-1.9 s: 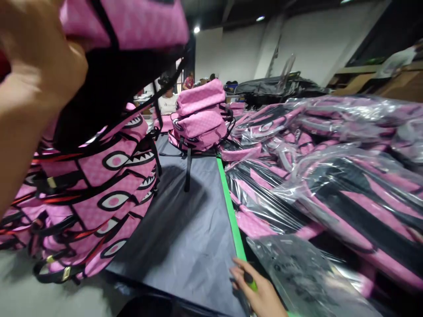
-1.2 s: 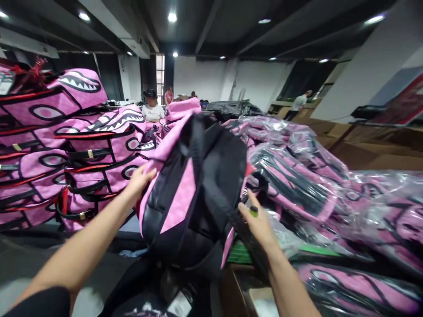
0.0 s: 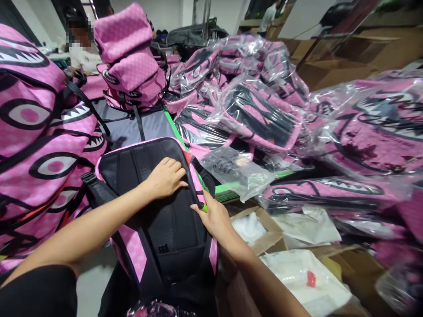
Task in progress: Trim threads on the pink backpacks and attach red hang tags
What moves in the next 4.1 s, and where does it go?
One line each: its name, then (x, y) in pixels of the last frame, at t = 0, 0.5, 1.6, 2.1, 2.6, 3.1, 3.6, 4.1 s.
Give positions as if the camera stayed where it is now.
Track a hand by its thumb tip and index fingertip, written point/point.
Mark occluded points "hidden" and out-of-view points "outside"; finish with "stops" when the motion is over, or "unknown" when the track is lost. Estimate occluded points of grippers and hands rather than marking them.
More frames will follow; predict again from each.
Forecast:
pink shark backpack: (157, 211) (154, 208) (145, 192) (145, 191) (145, 192) (145, 193) (151, 191) (149, 192)
green pen-shaped thread trimmer: (205, 208) (202, 208) (208, 186) (206, 185) (204, 184) (202, 184) (260, 187) (249, 182)
left hand: (188, 185)/(182, 176) (176, 171)/(166, 160) (181, 191)/(178, 188) (181, 189)/(179, 189) (180, 189)/(178, 189) (179, 189)/(176, 187) (181, 187)/(178, 184) (181, 187)/(178, 183)
right hand: (193, 204)/(198, 193) (193, 206)/(196, 197) (189, 184)/(193, 188) unknown

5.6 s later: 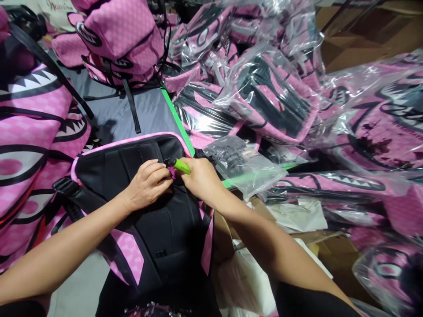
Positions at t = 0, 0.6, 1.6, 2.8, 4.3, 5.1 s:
pink shark backpack: (145, 207) (147, 211) (151, 213) (155, 202) (153, 216) (154, 225)
green pen-shaped thread trimmer: (182, 166) (163, 167) (156, 149) (171, 145) (163, 168) (187, 200)
left hand: (171, 187)/(173, 182) (147, 141)/(141, 142) (145, 142)/(145, 145) (150, 149)/(146, 146) (152, 150)/(148, 150) (146, 167)/(133, 156)
right hand: (185, 173)/(179, 176) (171, 171)/(162, 173) (161, 154)/(153, 155) (164, 162)/(166, 163) (172, 163)/(163, 162) (200, 194)/(191, 197)

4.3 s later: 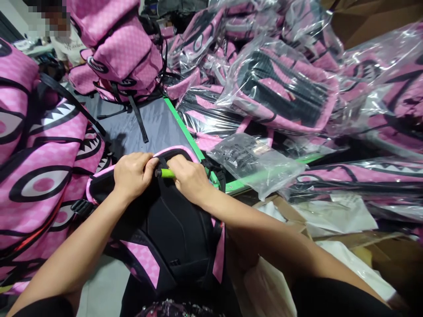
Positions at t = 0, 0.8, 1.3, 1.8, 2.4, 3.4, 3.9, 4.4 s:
pink shark backpack: (162, 220) (164, 228) (215, 237) (154, 178) (161, 142) (143, 124) stops
pink shark backpack: (15, 92) (15, 92) (15, 92) (15, 92) (15, 92) hidden (24, 240) (150, 247)
green pen-shaped thread trimmer: (168, 173) (196, 203) (282, 245) (239, 202) hidden (187, 162) hidden hidden
left hand: (155, 158)/(153, 159) (152, 174)/(141, 165) (170, 86)/(113, 40) (159, 230)/(169, 214) (155, 170)/(157, 154) unknown
right hand: (176, 169)/(167, 168) (207, 196)/(199, 199) (254, 260)/(238, 233) (216, 187)/(216, 186) unknown

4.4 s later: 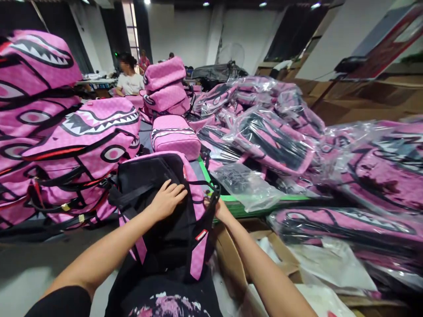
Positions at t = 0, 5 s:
pink shark backpack with hang tags: (33, 63) (15, 79)
left hand: (180, 203)/(185, 193) outside

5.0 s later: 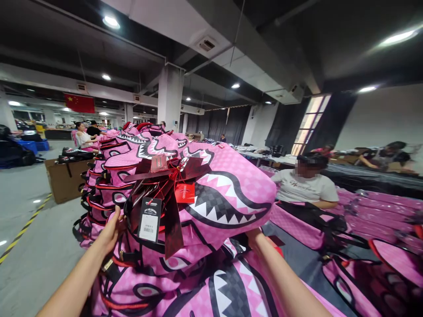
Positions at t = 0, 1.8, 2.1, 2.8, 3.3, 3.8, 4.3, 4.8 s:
pink shark backpack with hang tags: (198, 201) (183, 205) (175, 207) (175, 207) (175, 207) hidden hidden hidden
left hand: (128, 207)/(135, 210) (92, 217)/(98, 200) (65, 246)/(70, 213) unknown

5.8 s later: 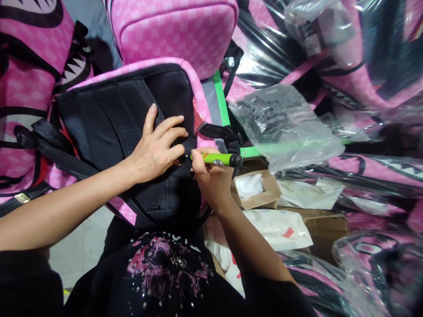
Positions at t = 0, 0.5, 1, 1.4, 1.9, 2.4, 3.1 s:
pink shark backpack: (132, 141) (131, 139) (130, 142) (133, 145) (139, 154) (156, 223) (168, 198)
green pen-shaped thread trimmer: (217, 159) (220, 159) (220, 161) (222, 162) (223, 174) (309, 212) (192, 209)
left hand: (180, 156)/(177, 154) (178, 157)/(179, 153) (177, 156)/(178, 157) (177, 155)/(178, 155) (172, 150)/(168, 138) (171, 208)/(147, 199) (157, 145)/(174, 98)
right hand: (194, 154)/(192, 158) (195, 151)/(193, 157) (196, 151)/(194, 157) (196, 153)/(195, 156) (201, 163)/(202, 157) (271, 203)/(241, 189) (172, 193)/(169, 184)

